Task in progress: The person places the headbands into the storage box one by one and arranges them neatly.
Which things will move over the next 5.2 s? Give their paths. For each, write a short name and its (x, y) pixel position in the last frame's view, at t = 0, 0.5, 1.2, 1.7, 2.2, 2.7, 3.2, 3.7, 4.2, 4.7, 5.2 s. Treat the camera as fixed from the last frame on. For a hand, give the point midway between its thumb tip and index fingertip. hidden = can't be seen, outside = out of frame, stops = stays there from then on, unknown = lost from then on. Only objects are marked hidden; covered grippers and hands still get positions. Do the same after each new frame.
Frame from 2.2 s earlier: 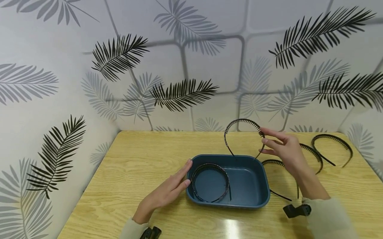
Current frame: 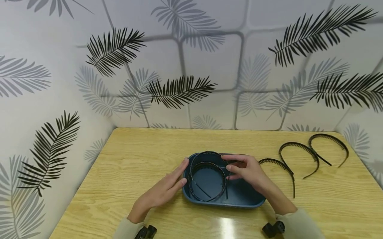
black toothed headband: (208, 152) (207, 158) (207, 161) stops
right hand: (223, 159) (220, 163) (219, 164) (219, 166) (219, 167) (222, 162) (232, 154) (250, 147) (262, 144) (270, 145) (271, 148)

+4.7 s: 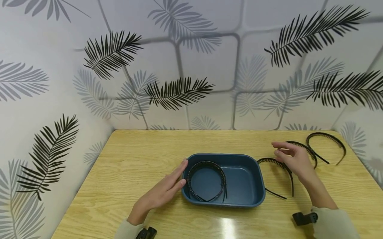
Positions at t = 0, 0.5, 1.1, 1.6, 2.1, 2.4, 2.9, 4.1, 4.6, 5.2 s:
black toothed headband: (271, 160) (271, 160) (271, 160) (271, 160) (271, 160) (271, 160) (271, 159) (276, 145) (276, 129) (265, 126)
right hand: (268, 145) (269, 148) (266, 152) (272, 151) (282, 151) (269, 154) (265, 159) (281, 147) (285, 139) (277, 137)

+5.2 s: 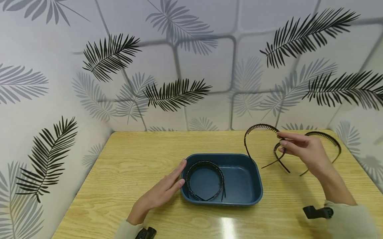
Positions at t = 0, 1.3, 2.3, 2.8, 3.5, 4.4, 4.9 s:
black toothed headband: (262, 125) (232, 133) (213, 147) (207, 154) (205, 158) stops
right hand: (274, 137) (246, 142) (227, 154) (220, 159) (217, 162) (214, 163) (215, 164)

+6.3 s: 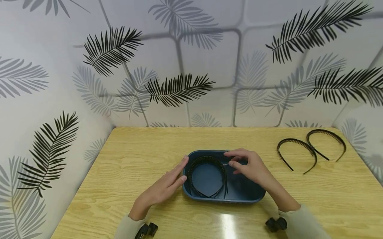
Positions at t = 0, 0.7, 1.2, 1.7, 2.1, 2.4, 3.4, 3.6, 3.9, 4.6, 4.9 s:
right hand: (225, 156) (250, 148) (272, 144) (294, 142) (303, 143) (306, 147) (304, 156) (299, 156) (302, 157) (301, 155) (302, 152)

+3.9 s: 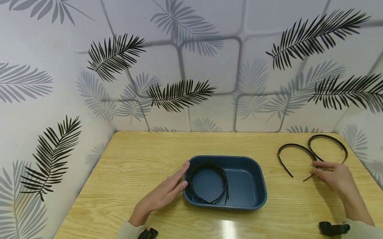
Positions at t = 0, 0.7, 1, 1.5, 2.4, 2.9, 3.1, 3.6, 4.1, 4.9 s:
black toothed headband: (296, 145) (295, 144) (295, 143) (295, 140) (291, 133) (284, 131) (281, 132) (273, 131) (265, 132) (248, 136)
right hand: (303, 162) (302, 160) (303, 158) (304, 154) (301, 149) (297, 148) (293, 148) (286, 147) (278, 148) (262, 151)

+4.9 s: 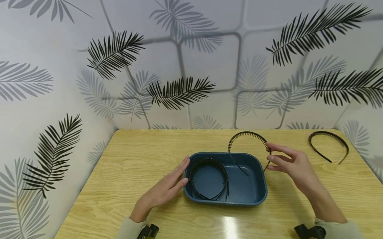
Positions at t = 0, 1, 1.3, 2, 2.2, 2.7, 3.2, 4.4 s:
black toothed headband: (248, 133) (230, 141) (224, 143) (214, 150) (214, 149) (209, 154) (208, 156) (207, 157)
right hand: (262, 148) (245, 154) (239, 157) (229, 162) (228, 162) (224, 165) (223, 166) (220, 167)

